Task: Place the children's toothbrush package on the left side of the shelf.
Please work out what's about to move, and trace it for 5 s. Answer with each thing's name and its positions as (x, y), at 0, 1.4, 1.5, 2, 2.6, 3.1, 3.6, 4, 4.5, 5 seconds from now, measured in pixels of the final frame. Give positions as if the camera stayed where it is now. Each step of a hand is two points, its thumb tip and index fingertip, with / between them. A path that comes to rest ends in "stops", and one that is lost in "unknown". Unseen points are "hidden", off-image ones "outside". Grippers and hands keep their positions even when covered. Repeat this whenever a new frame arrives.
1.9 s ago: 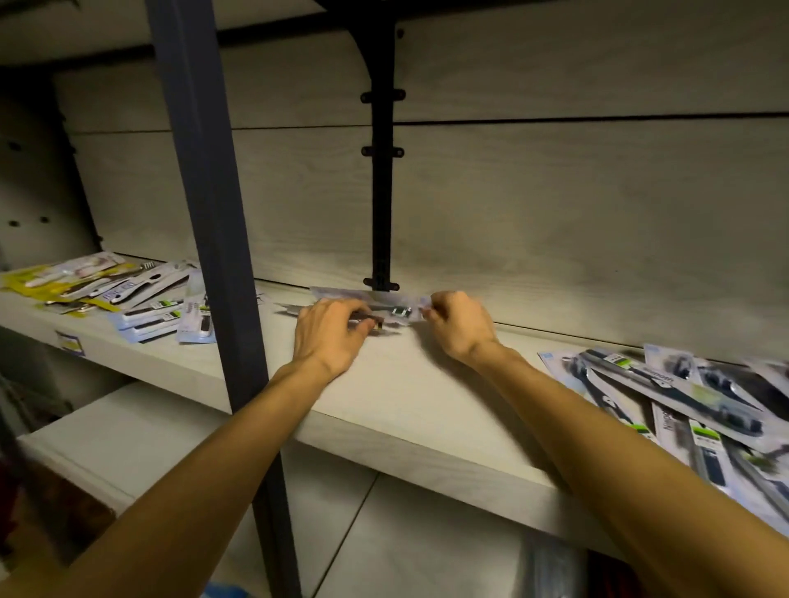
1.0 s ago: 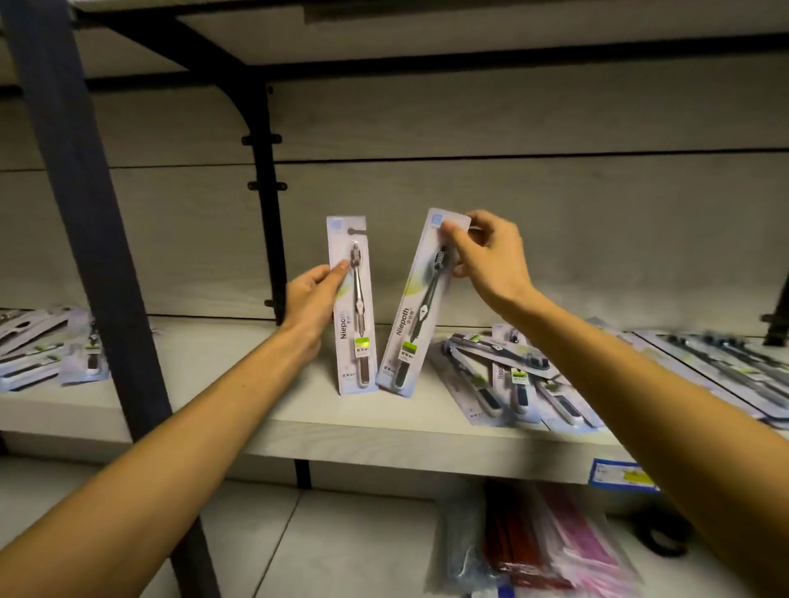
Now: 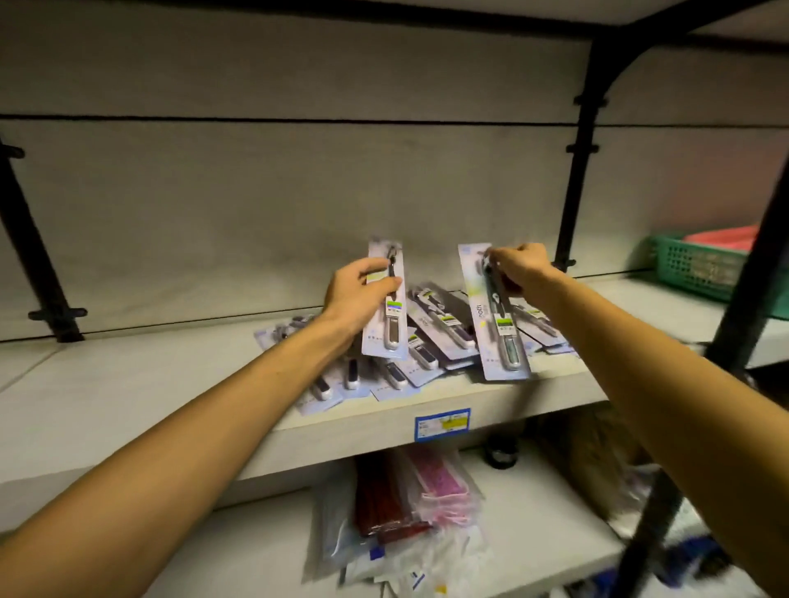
brown Nenpon toothbrush package: (387, 300) (245, 327) (127, 365) outside outside outside outside stops
dark green Nenpon toothbrush package: (494, 312) (520, 319) (520, 319) hidden hidden hidden hidden hidden hidden hidden
bunch of pale blue adult toothbrush packages: outside outside outside outside outside outside outside (50, 380) stops
left hand: (399, 284)/(388, 265) (260, 326)/(254, 291) (175, 359)/(173, 311) outside outside outside outside outside outside outside
right hand: (495, 257)/(501, 267) (332, 302)/(350, 276) (265, 332)/(287, 299) outside outside outside outside outside outside outside

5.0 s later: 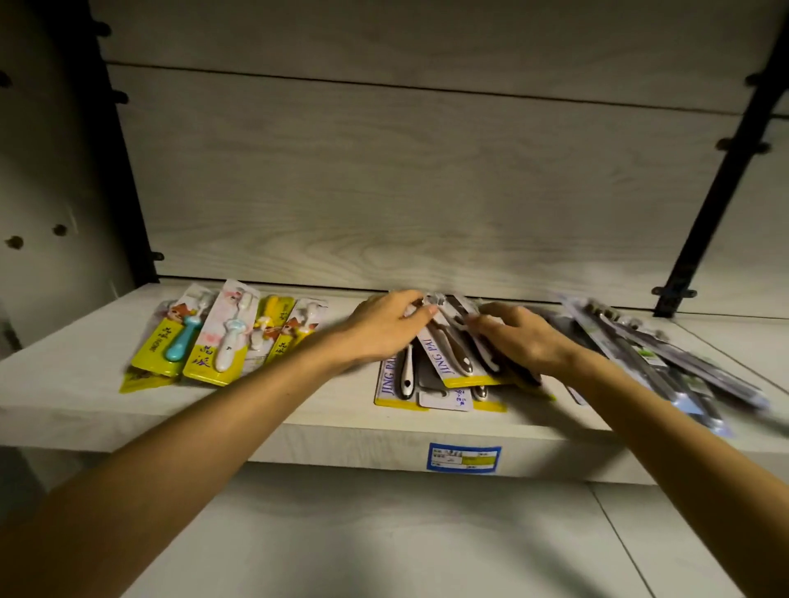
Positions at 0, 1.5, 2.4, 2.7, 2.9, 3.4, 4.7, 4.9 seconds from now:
bunch of JING PAI toothbrush packages: (441, 370) (466, 354) stops
yellow children's toothbrush package: (296, 330) (338, 357) (366, 347) (370, 347) (373, 348) (391, 348) (411, 353) (396, 353)
yellow children's toothbrush package: (265, 328) (265, 328) (265, 328) (296, 316) (298, 319) (326, 310) (320, 272) (324, 301)
white children's toothbrush package: (227, 333) (272, 339) (264, 330) stops
brown JING PAI toothbrush package: (449, 343) (522, 343) stops
black and white JING PAI toothbrush package: (478, 339) (548, 339) stops
left hand: (429, 308)/(425, 301) (332, 303)/(328, 300) (322, 310)/(334, 298) (295, 330)/(339, 318) (292, 326)/(333, 314) (314, 335)/(328, 303) (331, 297)/(298, 291) (347, 313)/(310, 316)
right hand: (464, 312)/(472, 302) (337, 314)/(351, 312) (363, 306)/(364, 306) (366, 307)/(366, 307) (370, 307)/(372, 305) (386, 304)/(390, 309) (396, 312)/(394, 305) (390, 310)/(391, 307)

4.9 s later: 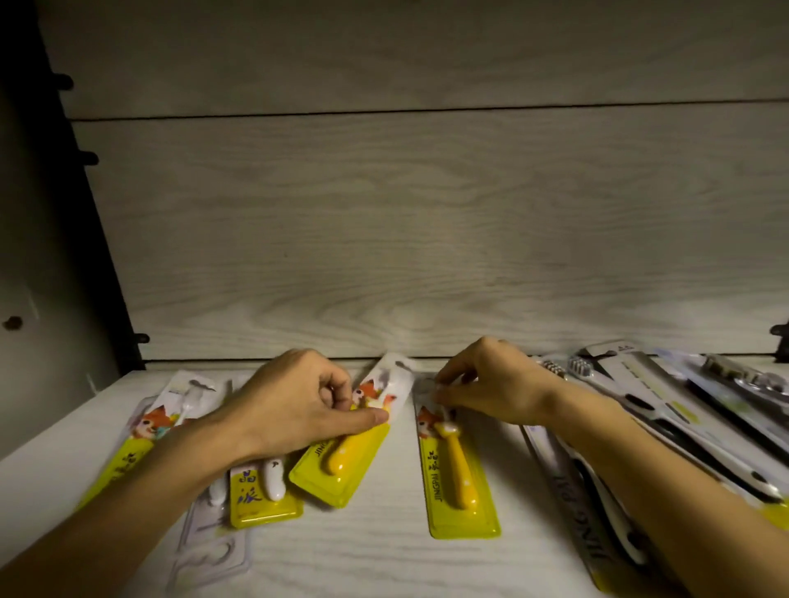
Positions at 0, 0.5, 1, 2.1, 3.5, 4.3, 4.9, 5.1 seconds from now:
yellow children's toothbrush package: (454, 459) (438, 454) (433, 459) (461, 471) (469, 477) stops
yellow children's toothbrush package: (355, 429) (374, 461) (371, 469) (397, 489) (409, 512) stops
white children's toothbrush package: (264, 462) (264, 462) (264, 462) (299, 478) (335, 489) (325, 493) (351, 508) (353, 506)
blue children's toothbrush package: (148, 438) (148, 438) (148, 438) (148, 438) (148, 438) (167, 474) (234, 491) (237, 480)
left hand: (383, 411)/(331, 415) (389, 411)/(368, 415) (380, 403)/(393, 376) (345, 401)/(325, 397) (303, 365)/(294, 360) (224, 400)/(225, 383) (264, 386)/(270, 388) (235, 396)/(226, 385)
right hand: (435, 391)/(434, 384) (420, 384)/(421, 385) (417, 394)/(408, 386) (401, 406)/(395, 404) (338, 427)/(341, 386) (331, 432)/(338, 396) (371, 421)/(366, 414) (371, 421)/(369, 413)

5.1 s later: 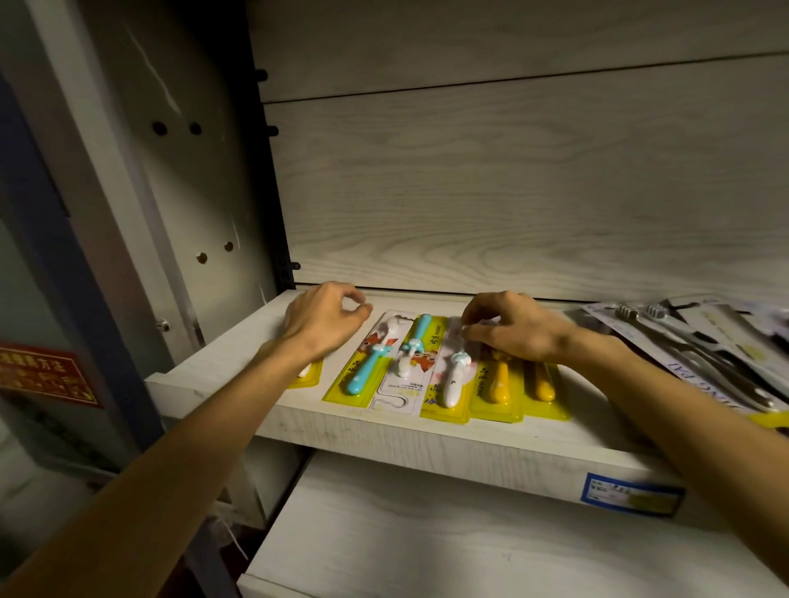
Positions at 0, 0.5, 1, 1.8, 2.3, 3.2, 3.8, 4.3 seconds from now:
blue children's toothbrush package: (412, 360) (412, 360) (401, 365) (458, 351) (425, 364) (395, 365) stops
white children's toothbrush package: (311, 360) (317, 348) (337, 355) (331, 352) (334, 361) (337, 358) (411, 352) (446, 362)
left hand: (367, 304)/(359, 298) (352, 306)/(350, 298) (367, 312)/(364, 309) (356, 304)/(356, 302) (388, 320)/(388, 315) (364, 312)/(366, 313) (432, 307)/(425, 303) (470, 321)/(450, 322)
right hand: (465, 329)/(463, 325) (449, 332)/(435, 308) (392, 374)/(386, 358) (402, 303)/(435, 291) (411, 308)/(431, 315) (416, 335)/(434, 332) (478, 329)/(473, 315) (493, 326)/(483, 315)

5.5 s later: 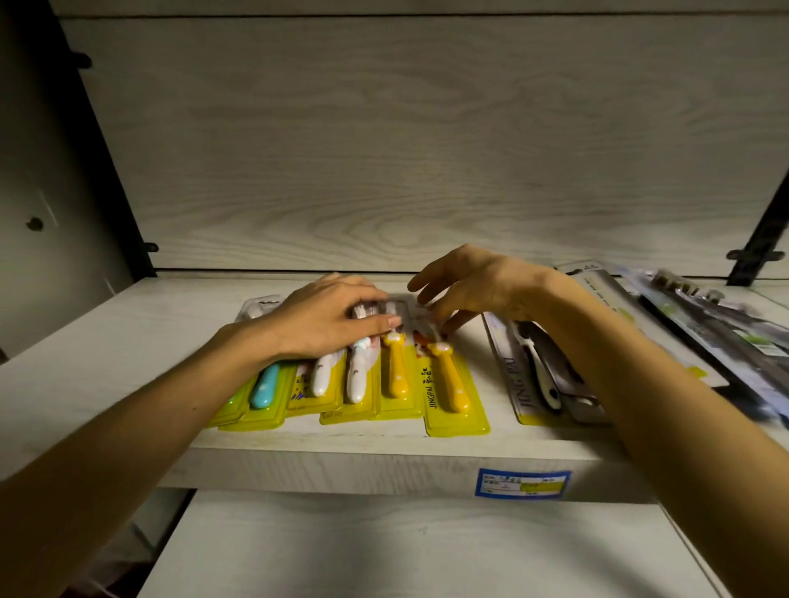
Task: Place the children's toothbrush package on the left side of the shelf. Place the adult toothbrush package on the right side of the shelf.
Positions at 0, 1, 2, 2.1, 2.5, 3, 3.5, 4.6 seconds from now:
yellow children's toothbrush package: (449, 372) (454, 378) (454, 383) (452, 381) (435, 359) (437, 361) (439, 364) (398, 360)
yellow children's toothbrush package: (397, 364) (397, 364) (404, 385) (403, 384) (396, 368) (404, 370) (405, 372) (362, 362)
white children's toothbrush package: (355, 366) (355, 366) (361, 371) (361, 370) (357, 366) (365, 366) (364, 366) (327, 359)
blue children's toothbrush package: (232, 376) (232, 376) (237, 378) (234, 378) (236, 374) (256, 366) (237, 378) (190, 380)
blue children's toothbrush package: (269, 374) (269, 374) (289, 367) (288, 366) (290, 363) (302, 354) (295, 355) (261, 346)
white children's toothbrush package: (320, 361) (320, 361) (325, 363) (323, 362) (322, 365) (326, 379) (317, 399) (262, 418)
left hand: (397, 319)/(395, 303) (325, 288)/(302, 281) (342, 278)/(312, 296) (331, 265)/(312, 293) (336, 342)/(331, 309) (327, 359)/(334, 326) (341, 414)/(350, 351) (299, 433)/(304, 379)
right hand: (437, 322)/(410, 293) (356, 313)/(364, 302) (356, 314)/(365, 306) (357, 315)/(368, 307) (349, 347)/(377, 309) (367, 383)/(375, 338) (381, 406)/(406, 358) (347, 408)/(368, 388)

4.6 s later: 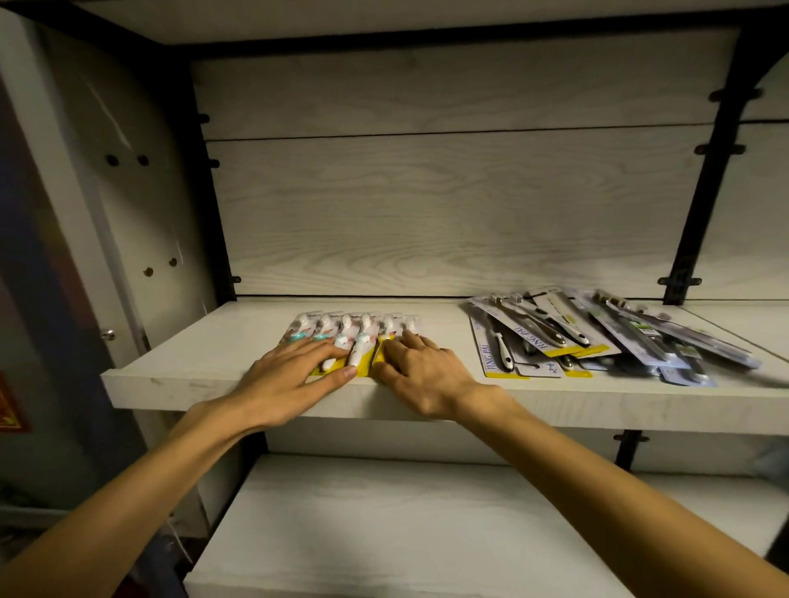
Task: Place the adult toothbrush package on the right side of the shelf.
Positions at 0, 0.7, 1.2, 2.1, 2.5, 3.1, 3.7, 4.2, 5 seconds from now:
yellow children's toothbrush package: (409, 343) (404, 360) stops
yellow children's toothbrush package: (386, 345) (366, 341) stops
white children's toothbrush package: (362, 345) (338, 334) stops
brown JING PAI toothbrush package: (524, 323) (524, 323) (525, 335) (457, 346) (448, 349) stops
black and white JING PAI toothbrush package: (555, 321) (553, 326) (552, 330) (488, 343) (486, 348) (490, 344) (490, 344) (493, 342) (491, 350)
black and white JING PAI toothbrush package: (577, 319) (577, 327) (578, 333) (580, 359) (608, 344) (564, 349) (584, 356) (622, 356) (573, 364)
left hand: (351, 371)/(349, 353) (489, 324)/(482, 310) (529, 292)/(510, 285) (500, 297)/(497, 296) (508, 300)/(500, 297) (511, 298)/(501, 295) (509, 299)/(501, 294) (511, 299)/(501, 294) (539, 313)/(531, 302)
right hand: (377, 364)/(390, 360) (532, 312)/(535, 294) (571, 294)/(567, 284) (533, 305)/(533, 286) (560, 293)/(549, 252) (566, 287)/(549, 263) (542, 313)/(530, 295) (584, 320)/(564, 301) (561, 315)/(549, 305)

